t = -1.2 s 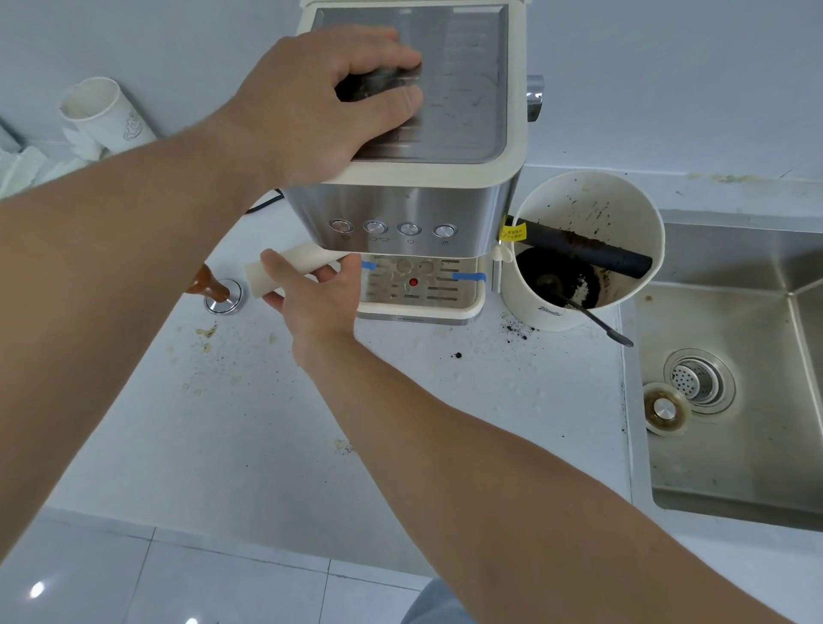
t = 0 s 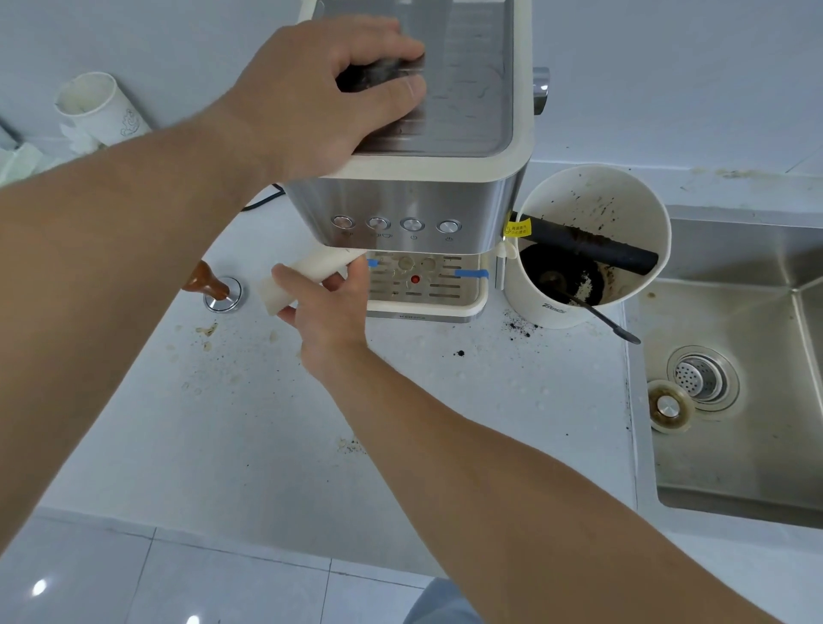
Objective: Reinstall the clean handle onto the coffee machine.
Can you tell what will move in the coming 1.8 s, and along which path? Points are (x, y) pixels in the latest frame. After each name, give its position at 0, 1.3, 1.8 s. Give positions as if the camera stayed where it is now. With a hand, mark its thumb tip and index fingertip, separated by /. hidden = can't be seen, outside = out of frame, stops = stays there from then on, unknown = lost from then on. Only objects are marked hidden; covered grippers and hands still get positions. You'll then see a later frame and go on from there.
cream portafilter handle: (305, 274) (387, 314) (386, 316)
left hand: (415, 79)/(421, 39) (418, 101)/(421, 36) (414, 93)/(422, 52)
right hand: (269, 273)/(313, 252) (349, 336)/(360, 296) (413, 319)/(410, 295)

